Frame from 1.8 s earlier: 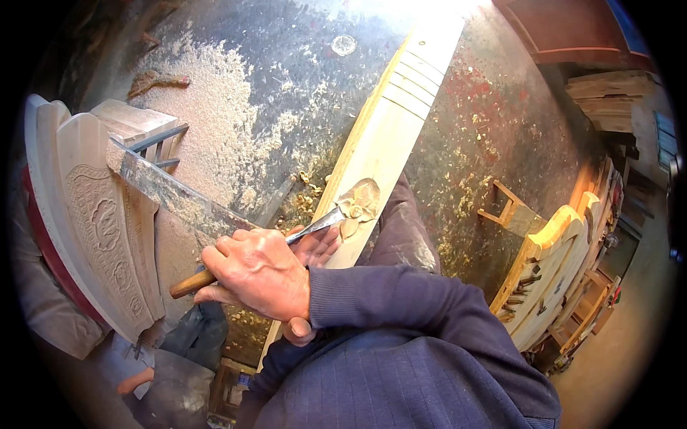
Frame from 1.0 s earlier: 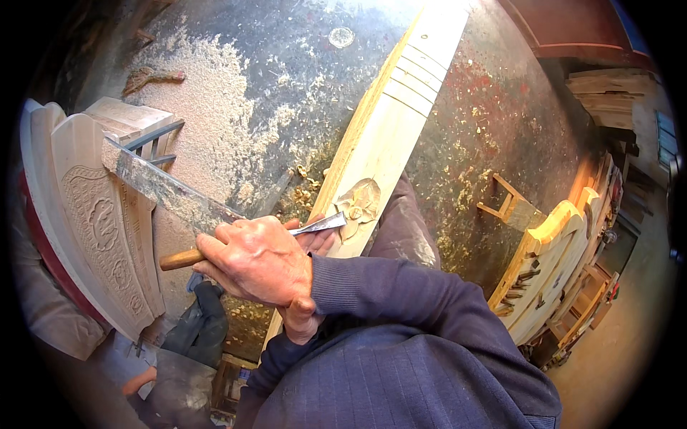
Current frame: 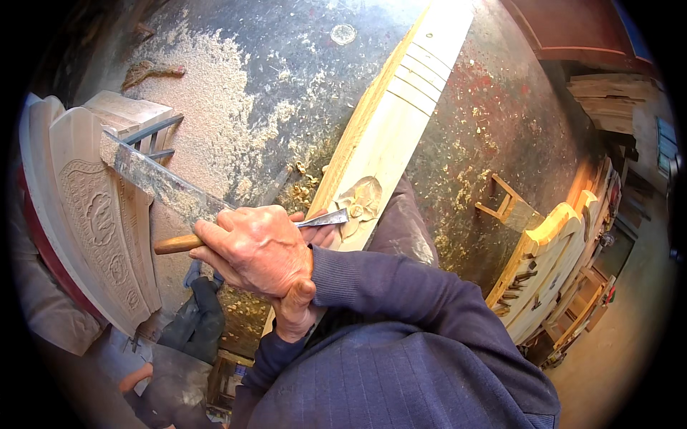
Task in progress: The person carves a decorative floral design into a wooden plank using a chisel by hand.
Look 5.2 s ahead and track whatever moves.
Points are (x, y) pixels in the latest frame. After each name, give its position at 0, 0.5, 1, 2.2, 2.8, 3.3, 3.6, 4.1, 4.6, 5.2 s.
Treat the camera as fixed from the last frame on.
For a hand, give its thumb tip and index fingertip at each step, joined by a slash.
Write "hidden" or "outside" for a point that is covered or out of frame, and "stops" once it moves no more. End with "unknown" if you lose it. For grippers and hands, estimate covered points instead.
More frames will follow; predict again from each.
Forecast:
wood-handled chisel: (252, 232) (253, 228) (253, 234) (251, 218) (252, 246) (259, 252) stops
left hand: (310, 286)/(293, 211) (313, 280)/(294, 210) (301, 287)/(286, 211) (306, 269)/(302, 212) (310, 304)/(307, 224) (318, 301)/(319, 231) (320, 300)/(316, 230) (319, 299)/(316, 229) (325, 305)/(315, 229) unknown
right hand: (201, 256)/(219, 242) (201, 248)/(220, 233) (203, 258)/(218, 243) (200, 234)/(218, 222) (214, 270)/(203, 241) (216, 287)/(210, 259) (216, 285)/(215, 261) (214, 287)/(208, 257) (220, 294)/(208, 264) (218, 287)/(219, 265)

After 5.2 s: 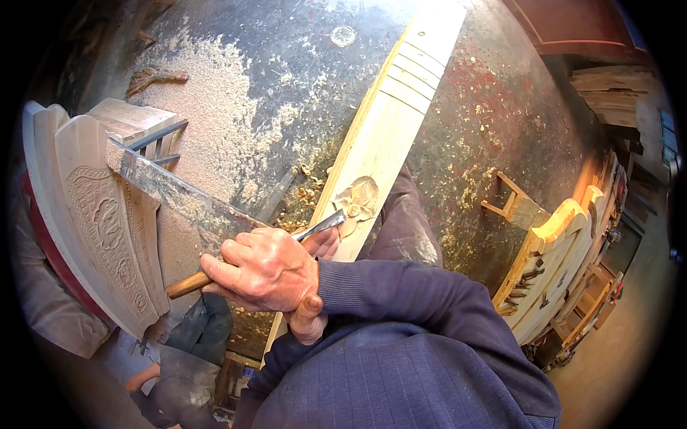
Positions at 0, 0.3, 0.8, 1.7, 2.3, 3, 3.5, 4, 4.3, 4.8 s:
wood-handled chisel: (257, 255) (254, 256) (262, 257) (258, 255) (261, 256) (394, 296) (466, 269) (432, 237) (431, 234) (429, 229)
right hand: (220, 286)/(221, 264) (219, 284)/(214, 261) (223, 289)/(212, 262) (221, 287)/(215, 261) (231, 290)/(218, 261) (379, 277)/(387, 268) (506, 267)/(443, 266) (500, 229)/(487, 223) (478, 237)/(468, 227) (470, 237)/(461, 228)

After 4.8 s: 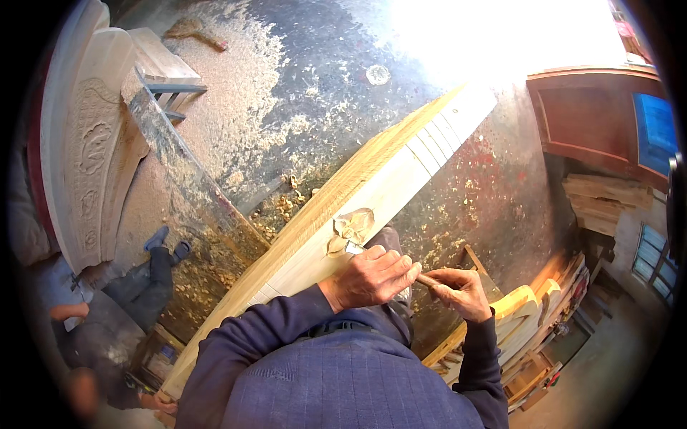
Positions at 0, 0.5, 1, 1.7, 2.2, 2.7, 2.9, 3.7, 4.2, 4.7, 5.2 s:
wood-handled chisel: (399, 269) (396, 272) (401, 256) (410, 270) (407, 243) (446, 201) (445, 187) (411, 169) (415, 180) (422, 174) (421, 176)
left hand: (403, 277)/(419, 264) (401, 278)/(418, 267) (407, 260)/(424, 245) (415, 277)/(424, 271) (438, 256)/(413, 249) (451, 172)/(440, 172) (457, 167)/(444, 159) (399, 162)/(384, 165) (439, 155)/(423, 171) (462, 152)/(425, 163) (467, 157)/(423, 164)
right hand: (432, 286)/(425, 277) (427, 288)/(420, 279) (441, 269)/(435, 256) (440, 295)/(433, 282) (447, 263)/(437, 242) (490, 196)/(470, 186) (490, 185)/(473, 177) (452, 150)/(436, 150) (448, 154)/(431, 157) (457, 155)/(448, 165) (459, 155)/(447, 165)

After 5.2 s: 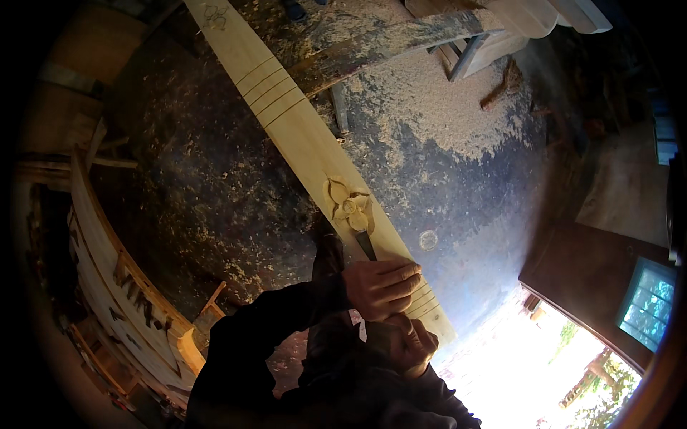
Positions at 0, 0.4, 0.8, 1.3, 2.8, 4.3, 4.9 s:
left hand: (412, 332)/(400, 289) (412, 335)/(400, 290) (412, 331)/(402, 289) (413, 329)/(403, 288) (406, 331)/(395, 287) (405, 325)/(386, 286) (403, 317)/(381, 284)
right hand: (396, 321)/(393, 310) (399, 328)/(392, 316) (395, 321)/(388, 311) (392, 317)/(388, 314) (400, 328)/(396, 314) (386, 324)/(385, 313) (389, 354)/(391, 319)

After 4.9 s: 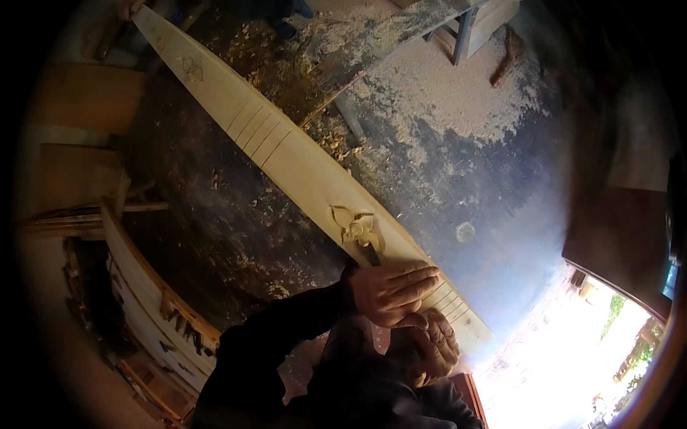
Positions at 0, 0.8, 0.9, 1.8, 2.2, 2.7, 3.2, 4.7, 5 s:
wood-handled chisel: (394, 295) (393, 298) (395, 297) (399, 295) (397, 293) (399, 293) (398, 300) (416, 285) (404, 297)
left hand: (426, 326)/(404, 294) (426, 324)/(404, 292) (427, 323)/(406, 292) (431, 318)/(415, 290) (430, 316)/(430, 282) (433, 315)/(427, 286) (433, 315)/(418, 290) (444, 294)/(424, 284) (437, 306)/(414, 289)
right hand: (413, 365)/(417, 328) (405, 357)/(416, 327) (402, 350)/(416, 325) (412, 350)/(423, 329) (405, 348)/(419, 337) (413, 347)/(427, 328) (419, 368)/(426, 331) (492, 321)/(473, 296) (428, 329)/(432, 328)

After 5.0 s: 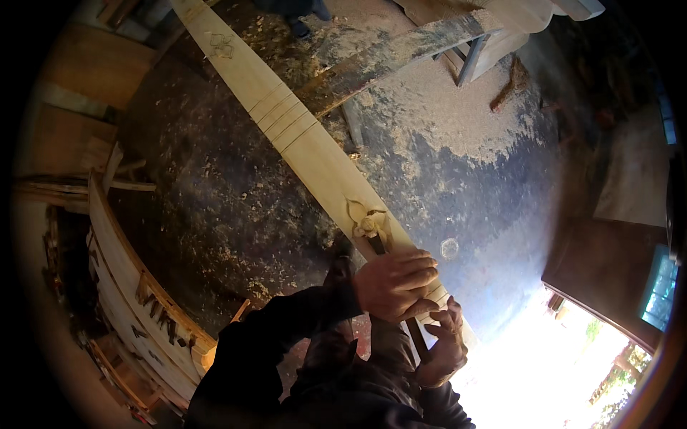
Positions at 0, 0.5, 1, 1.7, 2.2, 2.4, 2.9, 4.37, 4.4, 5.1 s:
wood-handled chisel: (401, 299) (398, 299) (391, 302) (419, 311) (419, 312) (409, 308) (417, 300) (419, 291) (419, 291) (410, 284)
left hand: (434, 309)/(413, 292) (429, 312)/(413, 292) (423, 335)/(404, 308) (336, 217)/(329, 212) (405, 353)/(410, 328) (432, 358)/(429, 331) (446, 336)/(427, 316) (456, 317)/(435, 306) (457, 316)/(435, 306) (455, 304)/(432, 299)
right hand: (423, 331)/(426, 331) (407, 346)/(417, 338) (417, 336)/(422, 321) (418, 347)/(426, 348) (422, 349)/(428, 342) (413, 348)/(423, 333) (431, 334)/(429, 323) (434, 328)/(432, 319) (433, 328)/(432, 319) (429, 320)/(428, 315)

